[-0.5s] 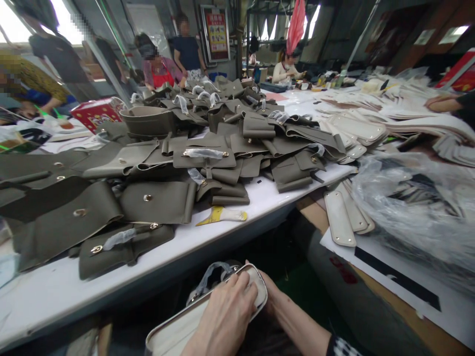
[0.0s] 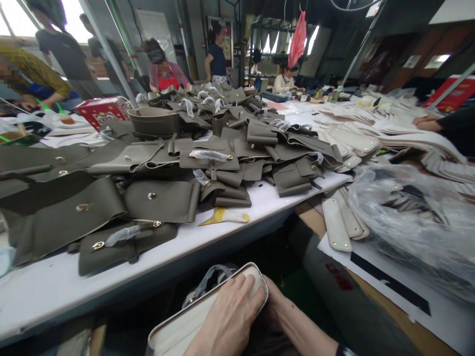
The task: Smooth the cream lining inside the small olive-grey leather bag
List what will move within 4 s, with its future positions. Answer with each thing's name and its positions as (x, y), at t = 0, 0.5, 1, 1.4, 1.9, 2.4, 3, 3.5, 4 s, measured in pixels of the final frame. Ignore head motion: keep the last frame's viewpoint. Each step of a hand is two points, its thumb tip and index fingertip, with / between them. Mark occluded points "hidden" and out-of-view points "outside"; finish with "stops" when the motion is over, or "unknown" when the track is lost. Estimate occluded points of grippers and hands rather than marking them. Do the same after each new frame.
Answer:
small olive-grey leather bag with cream lining: (208, 316) (217, 318) (219, 315) (218, 313) (215, 315) (212, 323) (208, 312) (211, 306) (211, 313)
left hand: (249, 306)/(263, 299) (251, 268)/(259, 268) (248, 267)/(257, 270) (246, 269)/(256, 270) (242, 269)/(253, 268) (209, 298)/(222, 278) (229, 288)/(235, 272) (226, 298)/(237, 273) (226, 306)/(240, 278)
right hand: (245, 270)/(244, 278) (262, 270)/(251, 283) (255, 269)/(255, 290) (250, 270)/(250, 289) (247, 269)/(244, 277) (251, 276)/(242, 267) (236, 251)/(233, 275) unknown

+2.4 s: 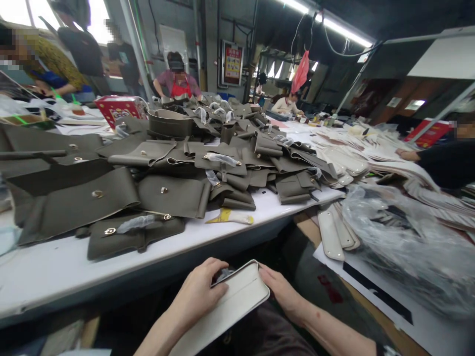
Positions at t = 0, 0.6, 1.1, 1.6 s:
small olive-grey leather bag with cream lining: (223, 309) (216, 300) (222, 292) (217, 303)
left hand: (221, 284)/(232, 268) (239, 278)/(244, 264) (234, 288)/(246, 265) (235, 295)/(247, 271)
right hand: (260, 268)/(249, 262) (243, 248)/(237, 271) unknown

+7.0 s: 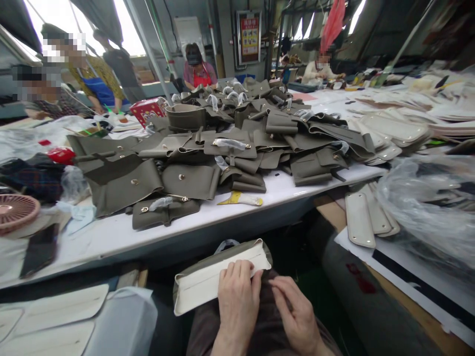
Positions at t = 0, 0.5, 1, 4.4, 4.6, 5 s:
small olive-grey leather bag with cream lining: (221, 275) (221, 274) (219, 274) (232, 259) (232, 260) (237, 265)
yellow curved scraper with white-wrapped handle: (239, 199) (239, 199) (239, 199) hidden (281, 251) (290, 297)
left hand: (256, 270)/(255, 276) (228, 286)/(228, 292) (202, 299)/(199, 300) (282, 234)/(270, 265) (272, 257)/(274, 265) (261, 267)/(279, 265)
right hand: (278, 291)/(269, 282) (253, 304)/(245, 280) (225, 319)/(216, 294) unknown

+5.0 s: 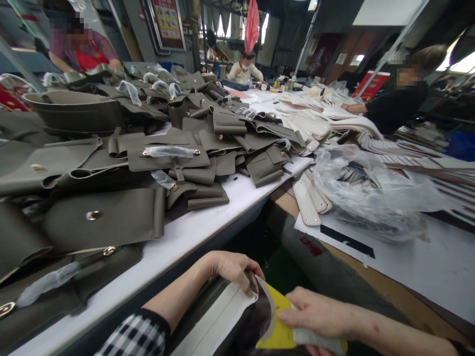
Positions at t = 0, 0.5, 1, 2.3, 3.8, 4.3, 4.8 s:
small olive-grey leather bag with cream lining: (219, 318) (218, 319) (214, 318) (214, 346) (223, 323) (224, 318) (219, 326)
yellow curved scraper with white-wrapped handle: (286, 322) (272, 321) (260, 321) outside (241, 252) (232, 261) (232, 262)
left hand: (251, 307)/(265, 287) (252, 303)/(266, 281) (249, 299)/(265, 277) (258, 308)/(251, 252) (235, 271)/(239, 275) (234, 271)/(238, 289) (234, 273)/(228, 296)
right hand: (280, 318)/(292, 340) (262, 308)/(266, 338) (252, 305)/(254, 334) outside (231, 256)/(234, 273) (240, 274)/(234, 284) (234, 268)/(242, 278)

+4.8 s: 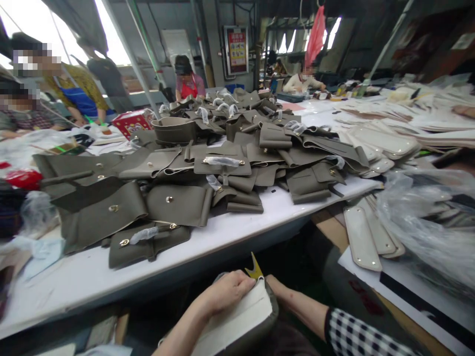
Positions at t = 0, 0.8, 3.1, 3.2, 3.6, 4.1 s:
small olive-grey leather bag with cream lining: (234, 321) (227, 323) hidden hidden (227, 331) (225, 327)
yellow curved scraper with white-wrapped handle: (256, 270) (271, 273) (306, 279) (281, 292) (291, 287) (272, 292)
left hand: (255, 280)/(246, 298) (256, 286)/(252, 256) unknown
right hand: (256, 276)/(262, 290) (253, 261)/(267, 263) (265, 280)/(277, 290) (263, 288)/(274, 294) (277, 265)/(287, 295) (262, 269)/(265, 279)

